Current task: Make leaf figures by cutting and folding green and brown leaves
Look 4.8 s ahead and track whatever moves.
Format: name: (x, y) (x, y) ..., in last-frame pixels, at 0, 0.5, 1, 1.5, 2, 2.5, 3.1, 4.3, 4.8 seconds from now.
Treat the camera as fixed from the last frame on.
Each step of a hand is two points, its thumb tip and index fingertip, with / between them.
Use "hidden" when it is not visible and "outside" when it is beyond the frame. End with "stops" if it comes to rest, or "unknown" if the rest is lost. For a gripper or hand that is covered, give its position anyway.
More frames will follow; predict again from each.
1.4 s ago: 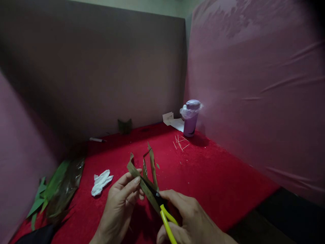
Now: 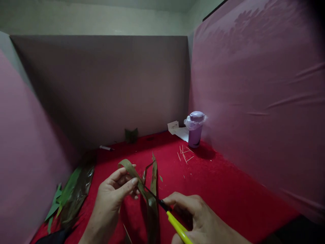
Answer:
yellow-handled scissors: (168, 213) (158, 187) (148, 164) (147, 158) (148, 159) (147, 158) (147, 159) hidden (148, 158)
long brown leaf: (142, 190) (142, 174) (137, 155) (136, 148) (135, 146) (132, 149) (136, 148) (134, 145) (134, 145)
left hand: (139, 179)/(136, 171) (139, 165)/(137, 158) (136, 148)/(133, 141) (135, 141)/(132, 135) (135, 142)/(133, 136) (131, 141)/(129, 139) (135, 143)/(131, 138) (140, 146)/(134, 137) (135, 141)/(133, 136)
right hand: outside/(165, 220) (155, 220)/(152, 189) (144, 185)/(144, 162) (142, 172)/(142, 154) (149, 168)/(143, 154) (145, 168)/(142, 154) (145, 167)/(142, 155) unknown

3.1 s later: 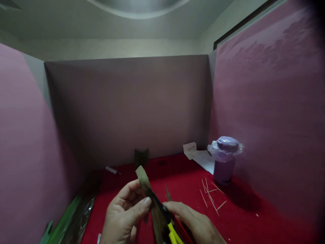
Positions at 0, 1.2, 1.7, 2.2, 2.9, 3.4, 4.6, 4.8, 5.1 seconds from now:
long brown leaf: (153, 205) (151, 197) (151, 199) (149, 198) stops
left hand: (153, 196)/(147, 181) (161, 204)/(151, 178) (153, 194)/(149, 177) (149, 193)/(146, 177) (155, 197)/(150, 177) (151, 191)/(149, 178) (158, 199)/(155, 179) stops

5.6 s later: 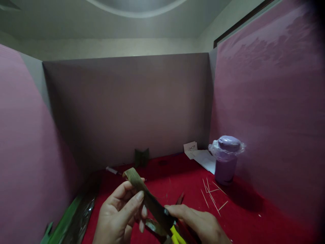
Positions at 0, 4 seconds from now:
left hand: (146, 193)/(144, 184) (151, 196)/(149, 179)

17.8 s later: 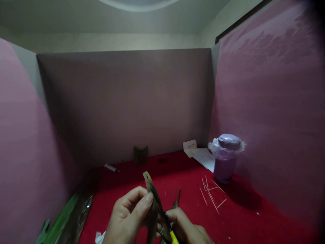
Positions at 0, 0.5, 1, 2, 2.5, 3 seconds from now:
yellow-handled scissors: hidden hidden (182, 220) (190, 187) stops
long brown leaf: (153, 207) (153, 207) (145, 207) (174, 220) (177, 220) (181, 224)
left hand: (157, 195)/(154, 209) (153, 191)/(151, 206) (145, 188)/(144, 198) (174, 204)/(171, 214) (179, 208)/(176, 218) (182, 210)/(180, 223)

